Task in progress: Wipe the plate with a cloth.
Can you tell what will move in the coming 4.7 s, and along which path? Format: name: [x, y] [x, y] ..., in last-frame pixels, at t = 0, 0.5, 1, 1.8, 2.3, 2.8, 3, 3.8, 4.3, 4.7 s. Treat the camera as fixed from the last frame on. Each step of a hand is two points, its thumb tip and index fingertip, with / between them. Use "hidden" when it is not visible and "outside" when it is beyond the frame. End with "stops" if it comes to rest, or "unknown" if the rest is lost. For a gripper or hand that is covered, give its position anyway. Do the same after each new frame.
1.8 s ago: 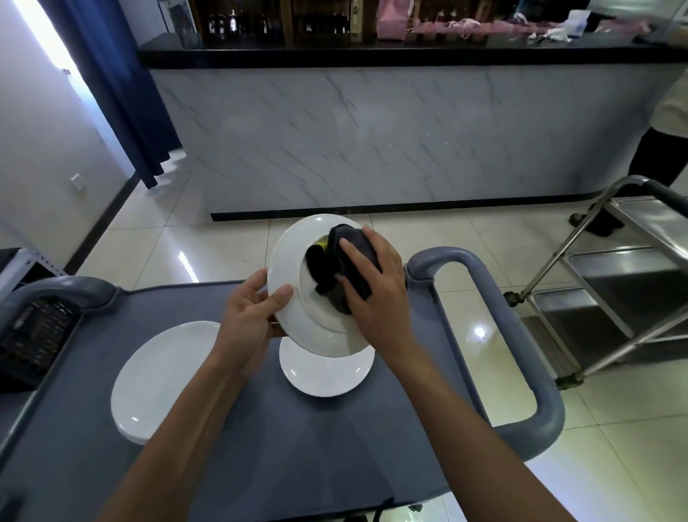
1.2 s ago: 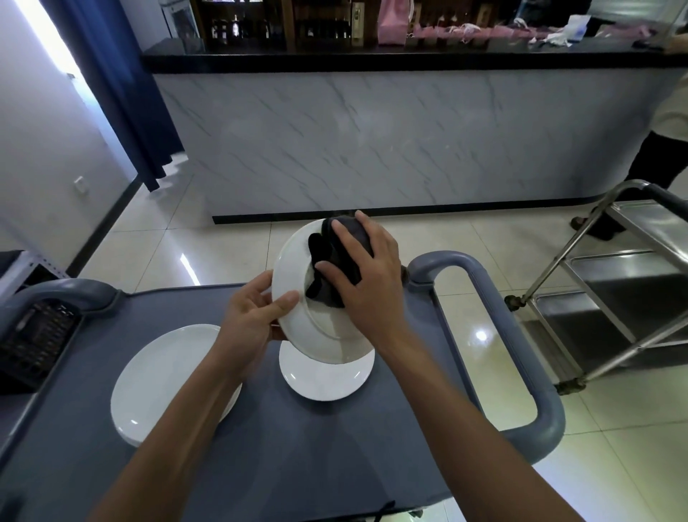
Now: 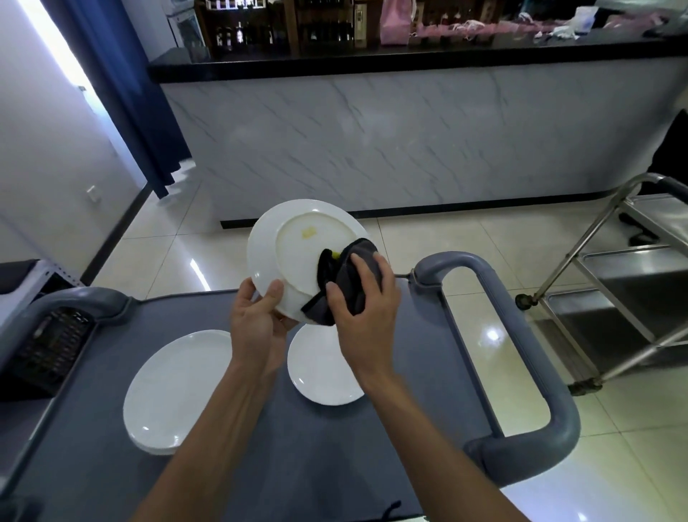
dark gray and yellow cloth: [343, 280] [342, 281] [365, 263] [362, 278] [388, 296] [401, 316] [401, 329] [384, 346] [373, 358] [362, 357]
white plate: [308, 259] [302, 259] [332, 300] [331, 321] [329, 310] [328, 323] [328, 332] [329, 354] stops
left hand: [280, 283]/[276, 266] [265, 278]/[264, 261] [289, 303]/[294, 283] [294, 318]/[299, 298] [306, 319]/[312, 307] [313, 341]/[321, 339] [308, 360]/[323, 355] [320, 407]/[329, 392] [312, 422]/[326, 400] [322, 410]/[326, 388]
right hand: [331, 283]/[352, 254] [338, 290]/[347, 260] [363, 256]/[371, 229] [366, 273]/[363, 252] [396, 291]/[394, 270] [412, 313]/[411, 291] [410, 325]/[409, 302] [392, 343]/[390, 322] [381, 356]/[379, 334] [369, 356]/[365, 336]

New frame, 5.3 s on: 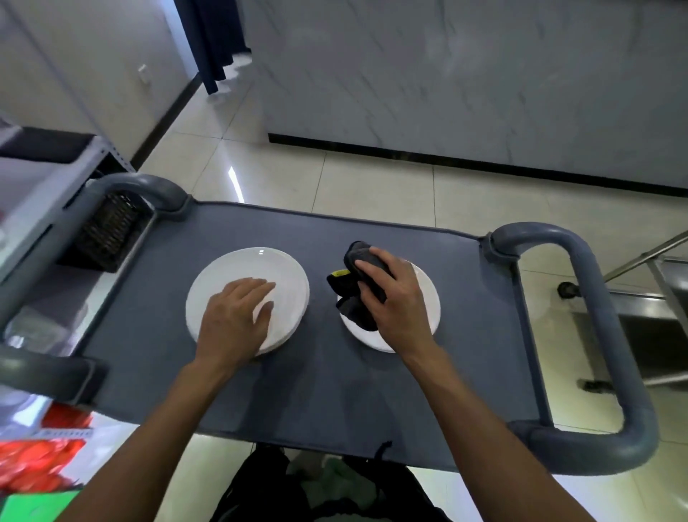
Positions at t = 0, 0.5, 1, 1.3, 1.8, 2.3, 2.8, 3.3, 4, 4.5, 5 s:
dark gray and yellow cloth: [357, 284] [282, 291] [261, 298] [246, 299] [234, 310] [259, 303] [316, 255] [393, 233] [413, 266] [436, 233] [405, 221]
white plate: [247, 298] [249, 300] [245, 300] [242, 297] [241, 300] [255, 292] [322, 301] [354, 247] [386, 229] [396, 236] [413, 268]
left hand: [267, 307]/[268, 288] [214, 304]/[194, 294] [211, 301]/[192, 294] [203, 294]/[193, 292] [191, 307]/[206, 298] [210, 308]/[222, 287] [276, 300]/[291, 279] [311, 273]/[320, 249] [351, 261]/[355, 239] [357, 270]/[363, 246] [368, 287]/[379, 262]
right hand: [364, 282]/[362, 262] [291, 288]/[286, 269] [269, 296]/[264, 276] [255, 297]/[253, 277] [222, 321]/[230, 290] [250, 324]/[254, 286] [313, 266]/[302, 231] [398, 250]/[396, 213] [415, 287]/[419, 252] [447, 246]/[444, 211] [403, 226]/[390, 190]

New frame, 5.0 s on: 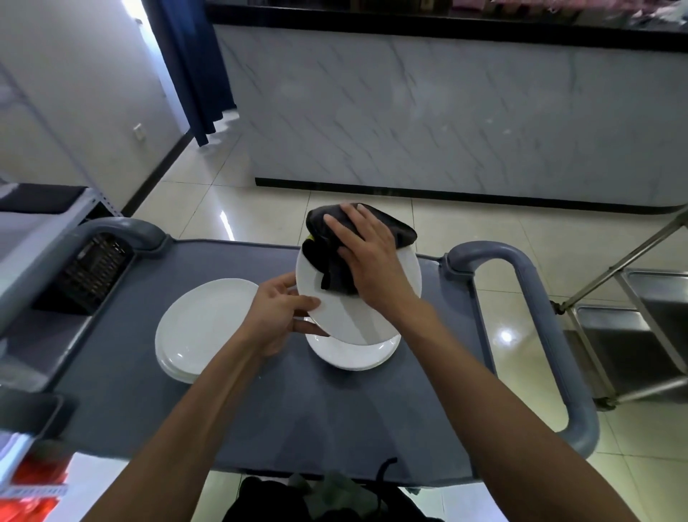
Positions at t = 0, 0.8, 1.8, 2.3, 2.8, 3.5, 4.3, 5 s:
dark gray and yellow cloth: [347, 242] [348, 267] [359, 250] [358, 261] [375, 226] [339, 234] [343, 239] [336, 267]
white plate: [358, 284] [368, 303] [327, 228] [325, 237] [345, 263] [306, 255] [302, 246] [303, 260]
left hand: [318, 303]/[326, 280] [324, 315]/[333, 293] [302, 273]/[298, 242] [294, 278]/[294, 251] [302, 289]/[312, 262] [260, 275]/[267, 243] [252, 239]/[272, 279] [273, 260]/[293, 262]
right hand: [346, 247]/[332, 216] [349, 283]/[325, 263] [364, 260]/[361, 230] [364, 275]/[357, 244] [385, 232]/[380, 197] [344, 233]/[350, 180] [367, 244]/[361, 206] [354, 262]/[335, 244]

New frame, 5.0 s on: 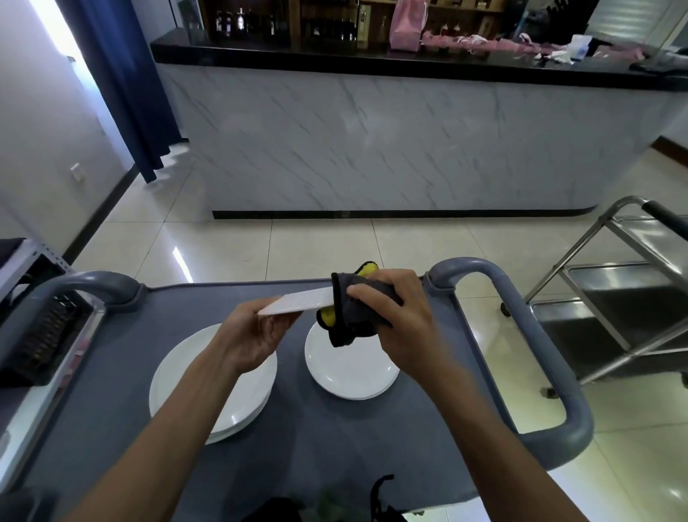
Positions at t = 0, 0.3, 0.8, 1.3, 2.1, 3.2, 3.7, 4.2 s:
dark gray and yellow cloth: [357, 303] [372, 308] [370, 299] [363, 311] [379, 291] [398, 271] [368, 289] [393, 260]
white plate: [317, 299] [326, 292] [330, 300] [350, 309] [393, 325] [347, 269] [333, 248] [348, 262]
left hand: [282, 302]/[300, 301] [274, 297]/[288, 292] [290, 296]/[293, 284] [318, 307]/[320, 290] [359, 312]/[358, 286] [309, 285]/[308, 266] [300, 273]/[296, 253] [314, 280]/[313, 261]
right hand: [372, 296]/[355, 281] [388, 307]/[363, 280] [375, 307]/[380, 262] [357, 324]/[363, 278] [376, 284]/[372, 255] [405, 262]/[421, 234] [372, 286]/[403, 252] [397, 253]/[405, 224]

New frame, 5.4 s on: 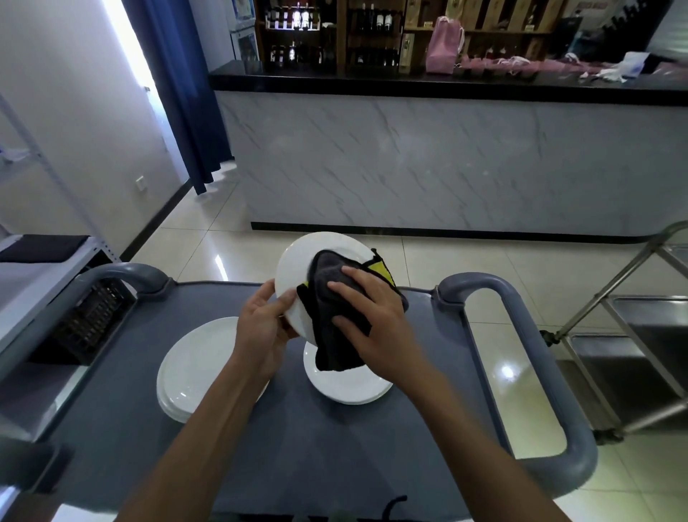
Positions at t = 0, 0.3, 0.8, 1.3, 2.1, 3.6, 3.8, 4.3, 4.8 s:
dark gray and yellow cloth: [344, 303] [342, 307] [345, 284] [374, 297] [404, 329] [379, 364] [382, 363] [350, 347] [255, 345]
white plate: [330, 291] [326, 289] [300, 286] [312, 288] [356, 321] [347, 353] stops
left hand: [294, 291]/[300, 276] [284, 288]/[291, 275] [257, 284]/[264, 269] [278, 280]/[282, 268] [324, 331]/[336, 319] [330, 397]/[344, 385] [334, 401]/[344, 388] [300, 368]/[305, 354] [194, 356]/[185, 340]
right hand: [340, 314]/[334, 281] [349, 315]/[341, 283] [354, 277]/[361, 249] [387, 291]/[394, 263] [416, 327]/[418, 299] [391, 367]/[383, 343] [393, 366]/[385, 343] [362, 348]/[354, 324] [268, 344]/[259, 319]

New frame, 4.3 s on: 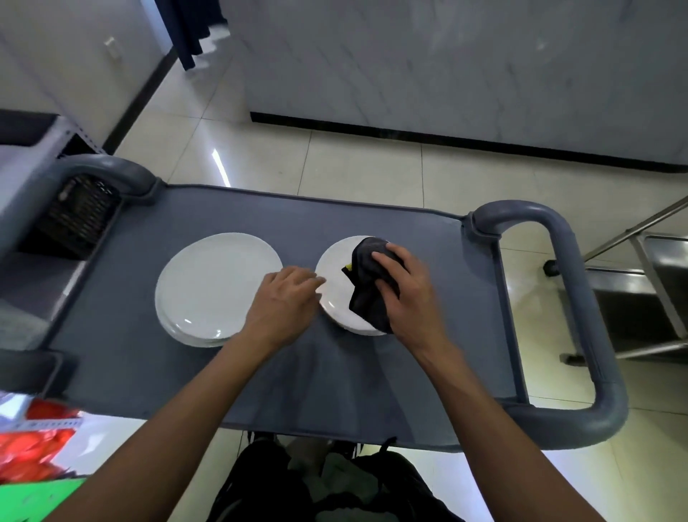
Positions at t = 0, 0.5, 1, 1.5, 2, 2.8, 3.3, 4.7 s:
dark gray and yellow cloth: [372, 282] [263, 273] [228, 283] [224, 289] [203, 291] [218, 270] [285, 213] [428, 216]
white plate: [219, 286] [219, 286] [221, 286] [226, 285] [207, 285] [213, 266] [295, 260] [394, 191]
left hand: [313, 298]/[319, 283] [193, 275]/[181, 256] [185, 281]/[175, 267] [188, 281]/[176, 269] [162, 279]/[152, 273] [171, 281]/[183, 257] [248, 263]/[263, 238] [354, 229]/[357, 195]
right hand: [385, 283]/[378, 256] [277, 272]/[267, 243] [242, 283]/[232, 255] [234, 292]/[225, 265] [195, 302]/[196, 271] [222, 294]/[210, 258] [286, 232]/[271, 196] [435, 237]/[434, 201]

